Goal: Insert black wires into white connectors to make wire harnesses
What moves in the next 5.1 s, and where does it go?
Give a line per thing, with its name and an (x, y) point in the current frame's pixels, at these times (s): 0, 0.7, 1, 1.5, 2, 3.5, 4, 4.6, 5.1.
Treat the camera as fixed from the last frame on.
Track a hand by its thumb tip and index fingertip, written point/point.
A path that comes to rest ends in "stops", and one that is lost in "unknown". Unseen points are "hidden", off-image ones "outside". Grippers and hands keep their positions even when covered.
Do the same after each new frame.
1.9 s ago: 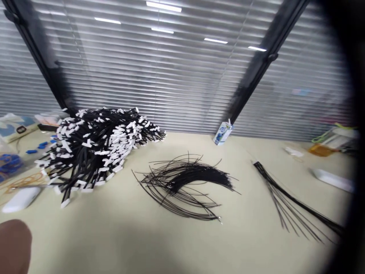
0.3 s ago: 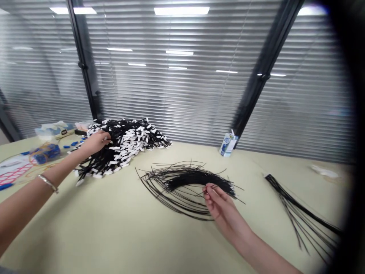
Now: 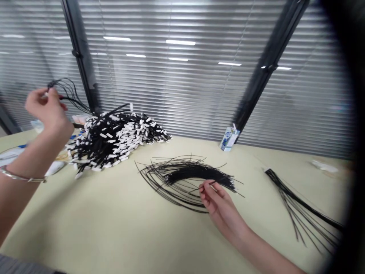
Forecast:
long black wire harness with white connectors: (106, 122) (109, 92) (111, 73) (194, 179) (183, 212) (184, 224) (184, 224) (185, 226) (185, 228)
pair of thin black wires: (211, 184) (205, 188) (206, 187) (217, 195) (223, 208) (206, 237) (204, 243) (204, 247) (204, 250)
right hand: (206, 184)/(205, 187) (199, 190)/(199, 191) (200, 188)/(200, 187) (205, 200)/(201, 202) (200, 210)/(198, 207) (187, 230)/(183, 224) (184, 234)/(180, 233) (184, 234)/(183, 241) (181, 236)/(180, 243)

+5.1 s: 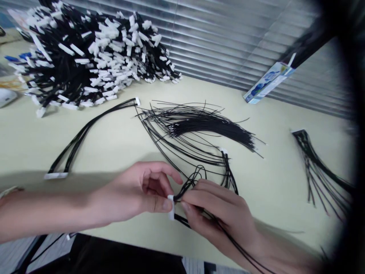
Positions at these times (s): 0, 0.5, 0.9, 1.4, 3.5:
long black wire harness with white connectors: (194, 194) (197, 197) (192, 185) (195, 188) (195, 193)
pair of thin black wires: (225, 230) (225, 197) (244, 194) (235, 185) (222, 196)
left hand: (177, 210)/(181, 185) (174, 185)/(174, 168) (166, 171)/(165, 157) (173, 185)/(170, 170) (178, 206)/(178, 181)
right hand: (187, 202)/(186, 214) (204, 179)/(188, 179) (210, 173)/(205, 193) (199, 191)/(199, 186) (201, 207)/(187, 215)

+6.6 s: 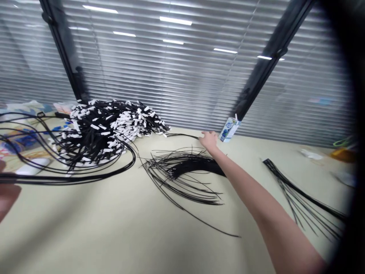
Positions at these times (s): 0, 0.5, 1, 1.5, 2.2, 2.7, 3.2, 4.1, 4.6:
long black wire harness with white connectors: hidden hidden (151, 180) (179, 213) (174, 221) (175, 222) (176, 219) (177, 220) (186, 234)

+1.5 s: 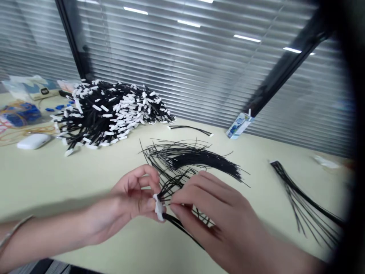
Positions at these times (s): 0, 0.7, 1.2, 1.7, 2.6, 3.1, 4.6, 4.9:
long black wire harness with white connectors: (177, 204) (170, 211) (171, 213) (172, 209) (173, 210) (182, 225) (176, 205) (170, 208)
left hand: (161, 203)/(157, 186) (156, 212)/(156, 189) (157, 213)/(157, 192) (157, 207)/(157, 188) (160, 212)/(159, 193) (164, 221)/(163, 204) (158, 204)/(157, 190) (156, 204)/(155, 189)
right hand: (179, 205)/(175, 219) (181, 216)/(177, 231) (187, 210)/(184, 237) (182, 214)/(177, 227) (180, 217)/(171, 220) (185, 220)/(192, 238) unknown

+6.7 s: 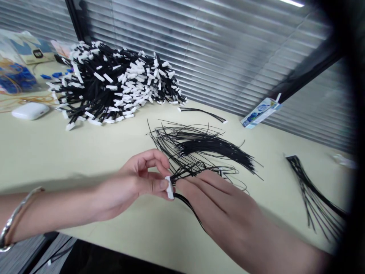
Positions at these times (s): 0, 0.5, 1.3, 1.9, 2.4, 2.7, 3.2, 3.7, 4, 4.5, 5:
long black wire harness with white connectors: (188, 183) (189, 187) (189, 191) (189, 187) (189, 194) (204, 204) (205, 205) (194, 192) (191, 193) (188, 194) (187, 186)
left hand: (172, 183)/(167, 171) (170, 183)/(168, 166) (171, 185)/(169, 167) (171, 189)/(168, 172) (174, 193)/(172, 177) (174, 194)/(173, 180) (173, 191)/(173, 180) (172, 181)/(168, 171) (171, 184)/(167, 172) (171, 187)/(166, 172) (170, 187)/(165, 174)
right hand: (206, 196)/(185, 202) (213, 194)/(189, 198) (198, 193)/(185, 195) (203, 200)/(180, 203) (199, 205)/(179, 207) (189, 143)/(187, 153) (163, 130)/(162, 133) (201, 184)/(191, 197) (196, 189)/(187, 194) (203, 192)/(184, 200) (194, 198)/(183, 213)

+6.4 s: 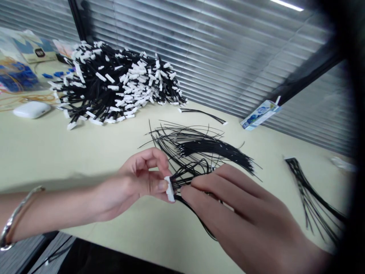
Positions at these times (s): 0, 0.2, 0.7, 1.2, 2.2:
right hand: (201, 197)/(182, 202) (205, 207)/(190, 220) (201, 189)/(191, 207) (201, 190)/(179, 198) (194, 191)/(177, 197)

